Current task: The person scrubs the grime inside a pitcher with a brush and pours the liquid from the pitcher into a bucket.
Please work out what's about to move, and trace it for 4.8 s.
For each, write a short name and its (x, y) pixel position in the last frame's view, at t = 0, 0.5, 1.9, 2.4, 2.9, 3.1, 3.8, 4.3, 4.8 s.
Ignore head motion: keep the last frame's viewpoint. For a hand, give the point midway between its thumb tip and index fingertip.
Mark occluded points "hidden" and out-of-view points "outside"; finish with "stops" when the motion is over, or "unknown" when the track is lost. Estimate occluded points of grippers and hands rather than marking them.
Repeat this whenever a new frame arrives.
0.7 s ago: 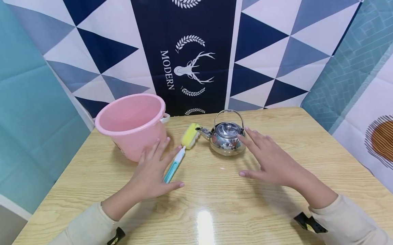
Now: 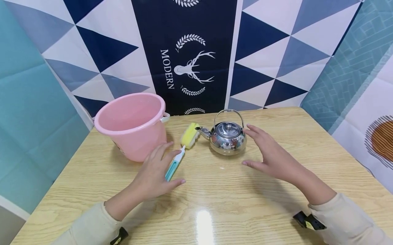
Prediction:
left hand: (189, 165) (192, 163) (212, 160) (217, 159) (222, 153) (224, 151) (230, 141) (238, 136) (243, 132)
right hand: (249, 146) (254, 140) (254, 138) (250, 139) (247, 138) stops

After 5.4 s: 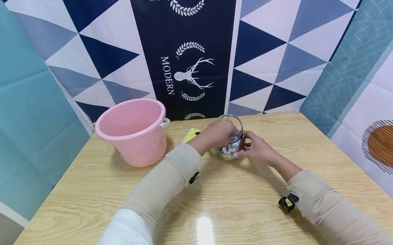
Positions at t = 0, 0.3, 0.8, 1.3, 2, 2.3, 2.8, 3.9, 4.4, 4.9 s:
round steel teapot lid: (233, 137) (233, 137) (233, 136) (234, 135) (233, 136) (232, 140) (227, 152) (213, 172) (210, 173) (209, 172)
left hand: (239, 136) (237, 137) (238, 136) (237, 134) (235, 137) (234, 142) (233, 155) (215, 169) (212, 169) (211, 169)

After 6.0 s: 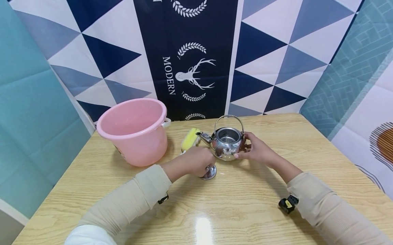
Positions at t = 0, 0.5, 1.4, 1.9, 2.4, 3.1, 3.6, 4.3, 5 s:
perforated steel tea strainer: (228, 135) (228, 135) (228, 135) (234, 136) (236, 135) (235, 134) (233, 132) (232, 128) (232, 135)
left hand: (210, 168) (220, 163) (240, 150) (239, 147) (242, 149) (234, 145) (235, 142) (238, 141) (237, 147)

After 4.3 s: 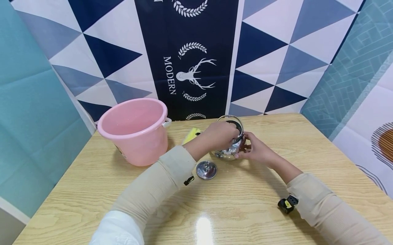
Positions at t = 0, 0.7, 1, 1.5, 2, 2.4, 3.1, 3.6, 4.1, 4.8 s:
perforated steel tea strainer: (233, 128) (232, 135) (232, 140) (230, 145) (229, 153) (229, 162) (229, 175) stops
left hand: (239, 141) (238, 147) (236, 151) (233, 158) (232, 166) (231, 175) (230, 185) (231, 186) (232, 186) (226, 174)

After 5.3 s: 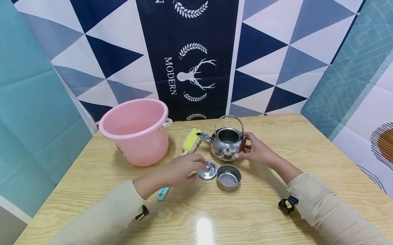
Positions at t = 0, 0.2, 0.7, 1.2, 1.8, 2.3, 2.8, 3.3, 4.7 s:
yellow sponge brush with teal handle: (185, 153) (185, 153) (185, 153) (183, 160) (186, 159) (187, 157) (190, 154) (183, 139) (189, 104)
left hand: (208, 173) (201, 174) (184, 173) (184, 175) (189, 170) (192, 162) (195, 153) (188, 137) (194, 91)

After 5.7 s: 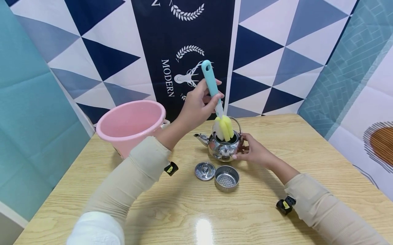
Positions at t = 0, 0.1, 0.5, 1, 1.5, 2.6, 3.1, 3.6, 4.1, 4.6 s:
yellow sponge brush with teal handle: (217, 101) (218, 102) (222, 106) (222, 112) (224, 119) (225, 118) (229, 118) stops
left hand: (227, 89) (230, 90) (233, 96) (234, 103) (235, 113) (235, 115) (239, 118) (235, 117) (235, 115) (237, 118)

